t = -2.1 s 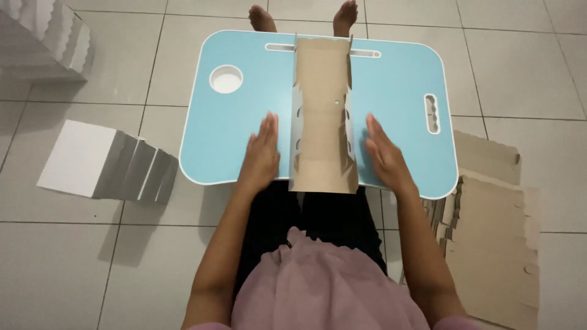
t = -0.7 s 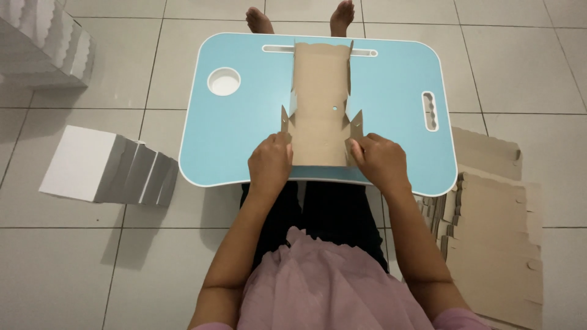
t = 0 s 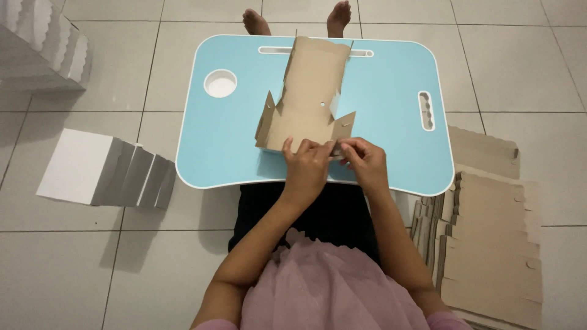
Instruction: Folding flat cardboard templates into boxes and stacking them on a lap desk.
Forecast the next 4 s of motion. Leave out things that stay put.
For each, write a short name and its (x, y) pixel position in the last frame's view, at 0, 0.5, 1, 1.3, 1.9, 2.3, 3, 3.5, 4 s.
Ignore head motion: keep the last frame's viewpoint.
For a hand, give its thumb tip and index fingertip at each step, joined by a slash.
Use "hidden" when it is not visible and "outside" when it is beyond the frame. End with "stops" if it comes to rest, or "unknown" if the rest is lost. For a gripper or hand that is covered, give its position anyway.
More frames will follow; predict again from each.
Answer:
white and brown cardboard box template: (309, 101) (306, 99) (306, 99) (307, 97) (319, 96) (322, 97) (327, 96) (321, 95) (316, 94)
left hand: (328, 159)/(331, 143) (327, 153)/(326, 137) (327, 152)/(328, 137) (329, 154)/(336, 139) (290, 135)/(291, 116) (299, 144)/(296, 125) (312, 142)/(304, 124) (304, 135)/(297, 122) (296, 82)/(297, 72)
right hand: (345, 147)/(340, 145) (345, 143)/(353, 123) (341, 142)/(344, 137) (335, 140)/(341, 126) (357, 123)/(358, 118) (307, 152)/(312, 141) (322, 146)/(321, 135) (312, 150)/(303, 142) (364, 84)/(366, 99)

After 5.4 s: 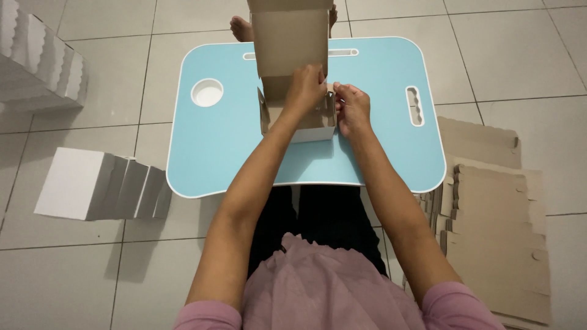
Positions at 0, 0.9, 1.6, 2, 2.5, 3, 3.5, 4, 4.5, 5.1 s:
white and brown cardboard box template: (293, 82) (290, 82) (295, 85) (294, 84) (309, 85) (310, 85) (310, 84) (308, 88) (295, 97) (290, 98)
left hand: (320, 84)/(319, 88) (319, 87)/(324, 82) (260, 81)/(254, 77) (270, 99)/(261, 90) (269, 107)/(262, 99) (272, 108)/(264, 101) (273, 104)/(263, 101) (267, 102)/(268, 97) (266, 76)/(234, 44) (276, 76)/(270, 69)
right hand: (335, 83)/(337, 92) (332, 80)/(334, 90) (330, 83)/(331, 88) (285, 85)/(289, 84) (282, 101)/(277, 97) (283, 104)/(278, 98) (282, 103)/(283, 108) (279, 115)/(276, 116) (337, 66)/(336, 58) (313, 75)/(324, 52)

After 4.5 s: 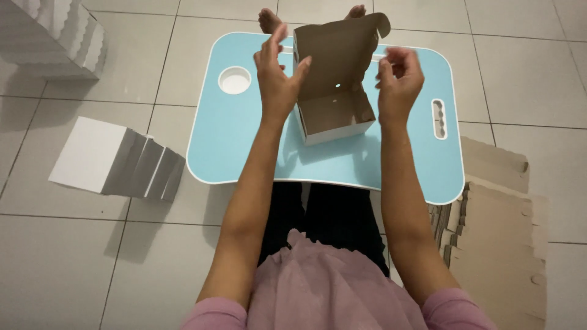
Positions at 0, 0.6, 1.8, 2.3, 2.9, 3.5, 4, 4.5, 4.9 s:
white and brown cardboard box template: (336, 87) (336, 86) (306, 95) (305, 94) (303, 94) (300, 92) (328, 94) (341, 103) (343, 102)
left hand: (310, 63)/(286, 27) (329, 63)/(326, 55) (342, 77)/(342, 74) (342, 82)/(341, 80) (342, 78)/(342, 79) (347, 89)/(348, 72) (303, 70)/(290, 64) (324, 90)/(322, 82) (320, 75)/(320, 67)
right hand: (383, 61)/(385, 53) (362, 67)/(378, 45) (355, 75)/(352, 72) (352, 78)/(351, 77) (348, 77)/(350, 75) (342, 83)/(350, 79) (370, 62)/(391, 42) (336, 67)/(333, 68) (333, 76)/(333, 70)

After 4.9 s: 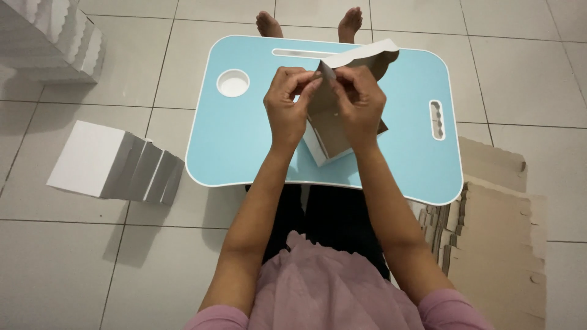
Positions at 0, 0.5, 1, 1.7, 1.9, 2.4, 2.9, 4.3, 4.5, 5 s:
white and brown cardboard box template: (341, 105) (345, 103) (347, 104) (342, 101) (336, 99) (323, 102) (323, 116) (151, 122) (71, 148) (62, 150)
left hand: (319, 79)/(318, 71) (318, 79)/(319, 74) (317, 79)/(318, 75) (304, 69)/(303, 69) (293, 69)/(297, 62) (283, 84)/(287, 74) (276, 106)/(296, 89) (152, 137)/(107, 127) (74, 172)/(27, 169) (67, 175)/(25, 181)
right hand: (331, 80)/(331, 74) (332, 85)/(327, 80) (323, 88)/(325, 81) (344, 90)/(347, 78) (370, 91)/(395, 68) (358, 86)/(356, 89) (361, 105)/(350, 91) (211, 103)/(202, 93) (135, 132)/(118, 112) (121, 140)/(106, 110)

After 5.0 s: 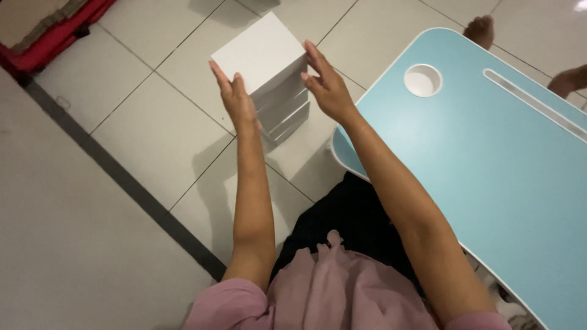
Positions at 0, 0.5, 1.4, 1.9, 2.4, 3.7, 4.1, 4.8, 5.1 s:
white and brown cardboard box template: outside outside outside outside outside (552, 222) (509, 181) (560, 207) (584, 201)
left hand: (238, 77)/(209, 63) (371, 120)/(369, 81) outside outside outside (500, 128)/(518, 135) (446, 142)/(458, 120) (395, 234)/(418, 210) (434, 206)/(443, 197)
right hand: (301, 74)/(307, 41) (384, 109)/(400, 89) outside outside outside (540, 171)/(553, 151) (459, 137)/(473, 123) (460, 279)/(475, 250) (517, 255)/(515, 246)

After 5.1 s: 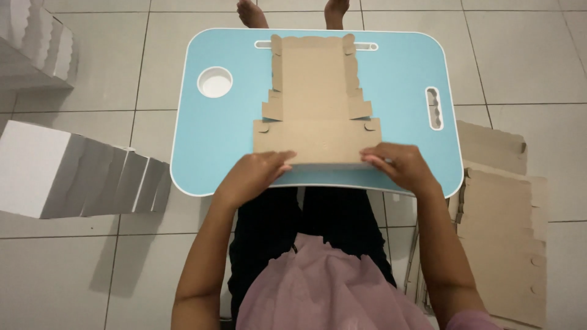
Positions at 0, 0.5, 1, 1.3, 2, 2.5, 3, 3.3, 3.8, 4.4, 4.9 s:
white and brown cardboard box template: (316, 110) (318, 109) (319, 112) (319, 114) stops
left hand: (287, 169)/(292, 156) (302, 171)/(317, 149) (305, 203)/(302, 148) (282, 190)/(294, 154) (267, 114)/(252, 88) (316, 124)/(322, 103) (336, 138)/(332, 112) (335, 139)/(332, 113) (322, 106)/(315, 83) (311, 98)/(306, 78) (298, 101)/(295, 80)
right hand: (366, 159)/(362, 154) (333, 150)/(332, 139) (309, 196)/(321, 153) (347, 193)/(354, 152) (382, 108)/(383, 96) (375, 103)/(385, 92) (333, 108)/(329, 93) (328, 74)/(326, 61) (322, 85)/(323, 83) (328, 94)/(332, 77) (338, 89)/(346, 73)

